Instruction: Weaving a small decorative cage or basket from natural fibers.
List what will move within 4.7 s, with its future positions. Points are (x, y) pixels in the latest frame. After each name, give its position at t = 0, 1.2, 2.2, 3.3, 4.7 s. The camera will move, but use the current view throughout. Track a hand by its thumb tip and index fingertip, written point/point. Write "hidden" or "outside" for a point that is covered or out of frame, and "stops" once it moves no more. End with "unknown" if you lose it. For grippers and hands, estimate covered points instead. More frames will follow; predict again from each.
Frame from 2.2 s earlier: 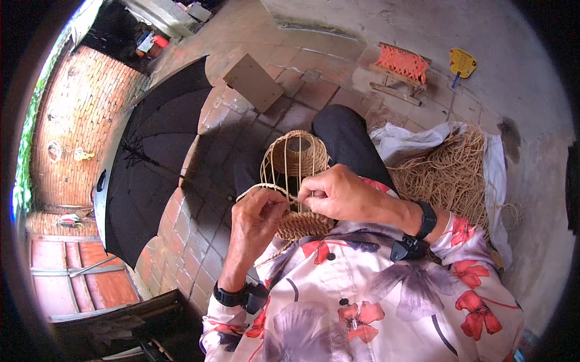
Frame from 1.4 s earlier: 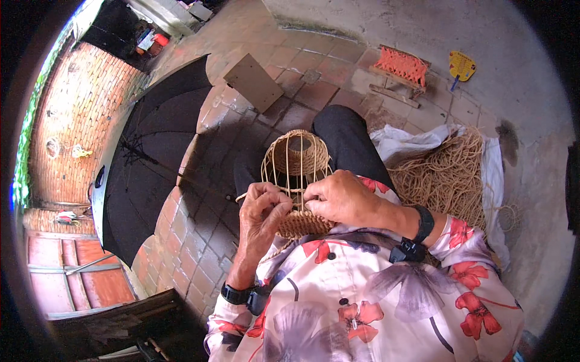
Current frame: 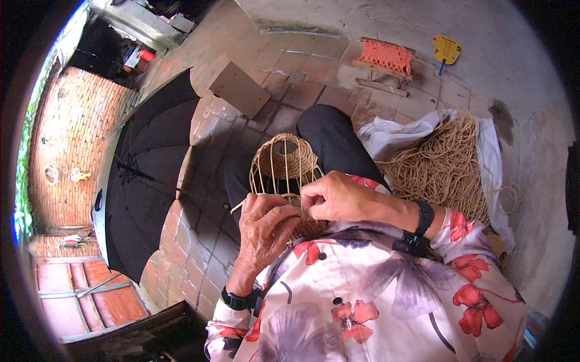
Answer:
twisted natural fiber cord: (290, 196) (270, 196) (279, 210) (270, 213) (261, 195)
left hand: (296, 221)/(295, 211) (255, 218)/(254, 214) (260, 214)/(260, 211) (269, 229)/(270, 220) (287, 248)/(287, 246)
right hand: (312, 213)/(312, 209) (313, 212)/(318, 206) (320, 206)/(309, 201) (285, 189)/(289, 183) (299, 143)/(308, 151)

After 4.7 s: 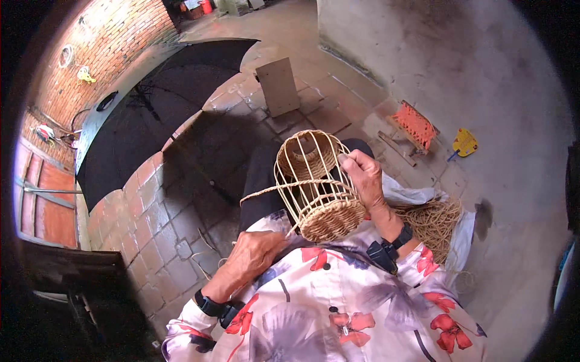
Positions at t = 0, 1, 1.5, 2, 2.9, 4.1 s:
twisted natural fiber cord: (281, 186) (284, 189) (298, 204) (285, 208) (283, 157) (303, 190)
left hand: (283, 245)/(282, 244) (296, 233)/(291, 212) (293, 216)/(289, 195) (270, 208)/(266, 207) (306, 190)/(315, 167) (298, 194)/(292, 188)
right hand: (342, 159)/(343, 169) (337, 163)/(339, 174) (317, 178)/(326, 183) (329, 214)/(323, 203) (323, 226)/(318, 212) (330, 180)/(329, 177)

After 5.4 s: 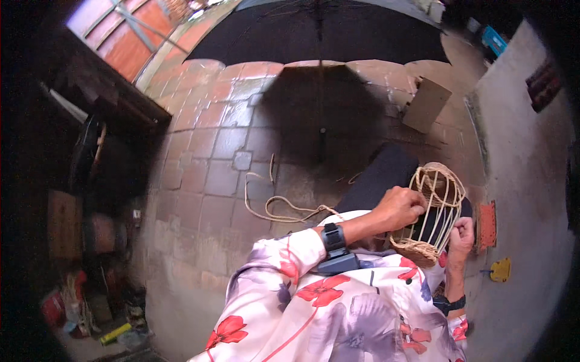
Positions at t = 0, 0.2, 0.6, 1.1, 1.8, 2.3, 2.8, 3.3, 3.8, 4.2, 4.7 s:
woven wicker cage basket: (433, 213) (434, 210) (433, 214) (422, 212) (422, 207) (423, 209) (421, 206) (430, 211) stops
twisted natural fiber cord: (431, 201) (438, 200) (424, 207) (402, 195) (389, 188) (343, 176) (421, 206) (329, 193) (399, 191) (397, 190) (384, 205)
left hand: (422, 209)/(423, 206) (421, 209)/(426, 206) (405, 192)/(412, 184) (390, 192)/(399, 174) (363, 171)/(370, 160) (267, 148)/(262, 148) (401, 210)/(405, 204) (227, 157)/(230, 153) (393, 225)/(392, 219) (386, 229)/(383, 225) (373, 198)/(370, 193)
right hand: (454, 229)/(455, 227) (455, 226)/(455, 225) (457, 229)/(457, 228) (446, 228)/(449, 224) (442, 228)/(447, 224) (444, 228)/(448, 223) (442, 226)/(445, 222) (459, 223)/(464, 221) (440, 214)/(445, 206) (441, 214)/(445, 210) (442, 216)/(443, 217)

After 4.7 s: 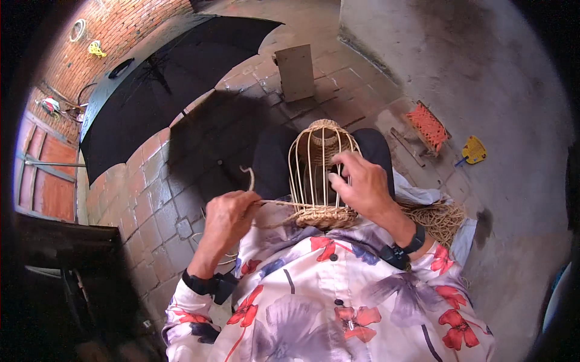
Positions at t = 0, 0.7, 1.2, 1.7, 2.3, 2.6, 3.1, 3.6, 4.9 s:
woven wicker cage basket: (324, 174) (354, 134) (340, 144) (329, 153) (324, 156) (324, 155) (326, 155) (325, 171) (324, 170)
twisted natural fiber cord: (274, 203) (270, 203) (277, 183) (296, 139) (282, 157) (291, 153) (300, 161) (316, 180) (308, 171)
left hand: (258, 205)/(255, 202) (230, 296)/(228, 302) (291, 189)/(302, 188) (330, 169)/(326, 164) (303, 190)/(300, 188) (314, 184)/(311, 179) (317, 192)/(320, 181) (294, 191)/(303, 186) (278, 171)/(287, 167)
right hand: (336, 172)/(341, 170) (386, 148)/(378, 144) (375, 155)/(368, 152) (364, 160)/(357, 155) (368, 150)/(372, 139) (334, 164)/(343, 142) (347, 156)/(352, 145) (354, 168)/(354, 165) (341, 209)/(344, 203)

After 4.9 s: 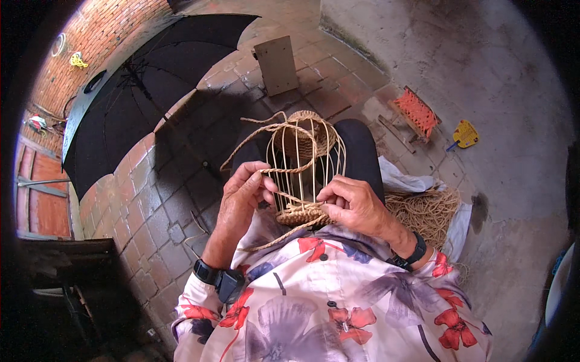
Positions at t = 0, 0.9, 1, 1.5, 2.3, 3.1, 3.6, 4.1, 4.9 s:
twisted natural fiber cord: (288, 170) (292, 167) (290, 168) (290, 173) (276, 156) (285, 179) (272, 181) (307, 155) (280, 195)
left hand: (257, 173)/(266, 168) (261, 163)/(273, 157) (262, 163)/(273, 157) (263, 171)/(273, 165) (258, 171)/(261, 172) (266, 197)/(268, 185) (238, 208)/(239, 211) (294, 177)/(293, 178) (243, 220)/(233, 199)
right hand: (326, 208)/(329, 202) (320, 206)/(322, 210) (321, 208)/(323, 210) (324, 203)/(327, 200) (319, 218)/(301, 205) (305, 195)/(301, 185) (326, 186)/(328, 180) (328, 184)/(327, 179) (336, 178)/(334, 173)

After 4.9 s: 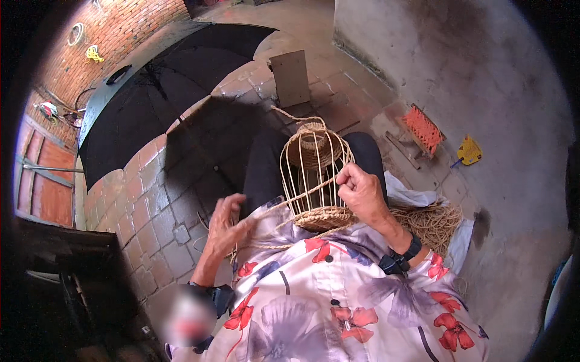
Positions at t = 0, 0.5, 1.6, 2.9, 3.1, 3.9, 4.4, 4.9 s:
woven wicker cage basket: (318, 177) (318, 177) (321, 174) (322, 173) (325, 176) (295, 184) (317, 177) (328, 182)
twisted natural fiber cord: (290, 200) (292, 185) (257, 165) (274, 189) (257, 231) (280, 336) (258, 292) (267, 276)
left hand: (253, 221)/(245, 201) (254, 194)/(251, 192) (231, 181)/(234, 168) (207, 213)/(205, 215) (185, 274)/(186, 276) outside (266, 317)/(266, 319) (258, 256)/(260, 254)
right hand: (344, 186)/(342, 182) (346, 187)/(346, 185) (350, 188)/(350, 186) (351, 178)/(348, 176) (350, 190)/(347, 188) (329, 165)/(327, 164) (343, 158)/(340, 157) (358, 171)/(356, 171)

